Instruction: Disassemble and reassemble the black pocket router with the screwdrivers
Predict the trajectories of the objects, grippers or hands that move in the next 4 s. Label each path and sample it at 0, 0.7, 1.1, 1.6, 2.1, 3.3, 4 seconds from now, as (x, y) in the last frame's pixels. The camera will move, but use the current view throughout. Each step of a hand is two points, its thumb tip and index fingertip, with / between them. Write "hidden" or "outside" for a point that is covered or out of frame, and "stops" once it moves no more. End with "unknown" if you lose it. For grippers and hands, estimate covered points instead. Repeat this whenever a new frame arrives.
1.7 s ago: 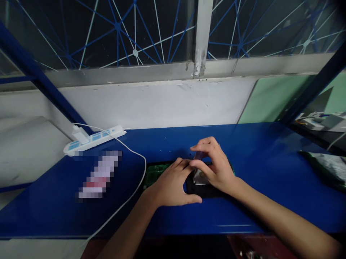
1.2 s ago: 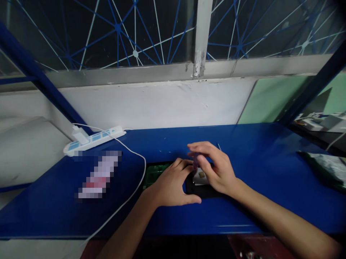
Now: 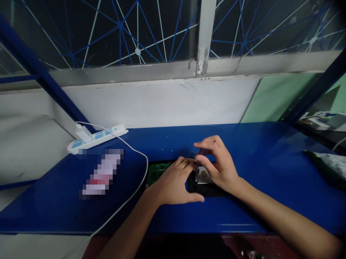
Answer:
small red and purple screwdriver: (198, 155) (207, 152) (210, 147) (225, 160) (224, 168) hidden hidden
silver metal plate with yellow pad: (203, 176) (203, 176) (203, 176) (203, 176) (203, 176) (204, 175) (205, 166)
left hand: (204, 201)/(203, 169) (195, 172)/(196, 162) (197, 160)/(195, 162) (191, 149)/(189, 153) (204, 195)/(198, 166) (204, 202)/(200, 169) (205, 206)/(197, 160)
right hand: (199, 156)/(194, 146) (213, 145)/(211, 132) (214, 141)/(214, 131) (214, 132)/(212, 130) (211, 144)/(210, 143) (210, 185)/(207, 165) (213, 178)/(208, 159)

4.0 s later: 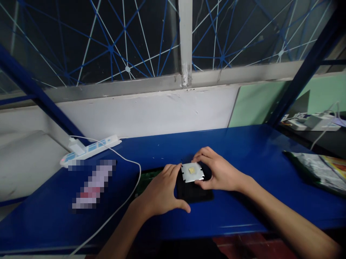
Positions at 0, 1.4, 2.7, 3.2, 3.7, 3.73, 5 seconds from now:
silver metal plate with yellow pad: (192, 172) (189, 166) (191, 170) (190, 167) (191, 166) (190, 166) (192, 170)
left hand: (192, 211)/(184, 166) (186, 175)/(185, 158) (193, 180)/(189, 162) (187, 175)/(185, 159) (186, 174)/(185, 159) (186, 174)/(185, 159) (194, 182)/(189, 161)
right hand: (198, 183)/(193, 166) (194, 175)/(192, 159) (193, 178)/(189, 161) (198, 173)/(194, 158) (199, 174)/(195, 160) (199, 174)/(195, 160) (191, 189)/(187, 162)

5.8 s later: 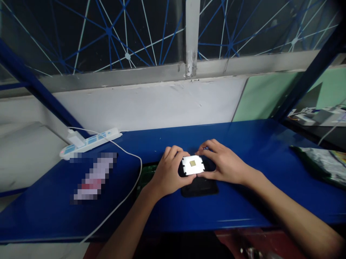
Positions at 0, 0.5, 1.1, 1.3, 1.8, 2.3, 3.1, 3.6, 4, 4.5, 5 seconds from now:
small red and purple screwdriver: hidden hidden hidden hidden hidden hidden (198, 147) (198, 147) (199, 146) (208, 145) (213, 149)
silver metal plate with yellow pad: (193, 165) (196, 172) (198, 174) stops
left hand: (192, 174)/(191, 159) (194, 183)/(194, 169) (197, 182)/(197, 168) (197, 181)/(198, 167) (196, 181)/(197, 169) (183, 158)/(187, 159) (173, 158)/(180, 158) (175, 159)/(181, 159) (176, 160)/(183, 159) (189, 165)/(190, 164) (201, 179)/(199, 172)
right hand: (199, 175)/(196, 156) (202, 159)/(202, 152) (203, 154)/(205, 149) (203, 153)/(205, 148) (204, 153)/(205, 149) (206, 155)/(205, 148) (204, 148)/(202, 139) (203, 148)/(202, 140) (205, 146)/(204, 136) (214, 140)/(214, 127) (216, 141)/(214, 128)

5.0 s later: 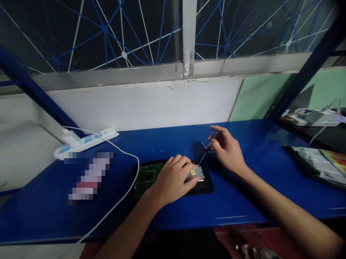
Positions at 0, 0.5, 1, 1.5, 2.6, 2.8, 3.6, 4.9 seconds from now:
left hand: (197, 178)/(195, 171) (199, 179)/(196, 172) (199, 180)/(201, 166) (200, 182)/(202, 168) (200, 181)/(202, 169) (200, 180)/(201, 169) (201, 181)/(200, 169) (200, 194)/(192, 161)
right hand: (212, 140)/(210, 128) (212, 142)/(208, 130) (211, 142)/(208, 130) (213, 141)/(209, 130) (212, 141)/(210, 130) (212, 142)/(210, 130) (208, 148)/(205, 132) (205, 147)/(205, 132)

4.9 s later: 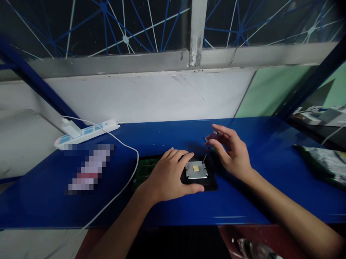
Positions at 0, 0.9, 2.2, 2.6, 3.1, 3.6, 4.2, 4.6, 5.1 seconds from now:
left hand: (203, 191)/(196, 156) (202, 199)/(196, 159) stops
right hand: (211, 143)/(212, 126) (207, 144)/(210, 128) (207, 145)/(209, 129) (210, 144)/(210, 125) (215, 142)/(209, 124) (209, 147)/(207, 134) (210, 144)/(207, 130) (211, 144)/(209, 126) (210, 145)/(209, 125)

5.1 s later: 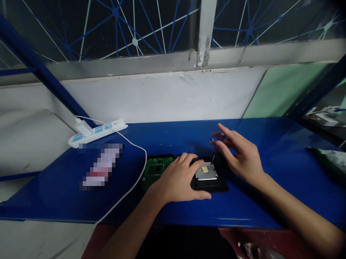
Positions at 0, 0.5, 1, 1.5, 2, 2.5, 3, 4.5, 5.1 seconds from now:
small red and purple screwdriver: (218, 146) (218, 148) (218, 147) (209, 142) (208, 142) (222, 143) (221, 150) stops
left hand: (211, 200)/(206, 162) (211, 200)/(205, 162) (209, 199)/(204, 161) (213, 201)/(204, 162) (213, 201)/(205, 162) (208, 196)/(204, 162) (207, 191)/(207, 169) (209, 192)/(215, 175) (210, 192)/(214, 175)
right hand: (219, 145)/(218, 125) (212, 146)/(214, 133) (218, 142)/(217, 126) (209, 143)/(213, 138) (208, 143)/(211, 138) (226, 136)/(228, 122) (224, 138)/(222, 126) (222, 138)/(219, 129) (221, 139)/(219, 130)

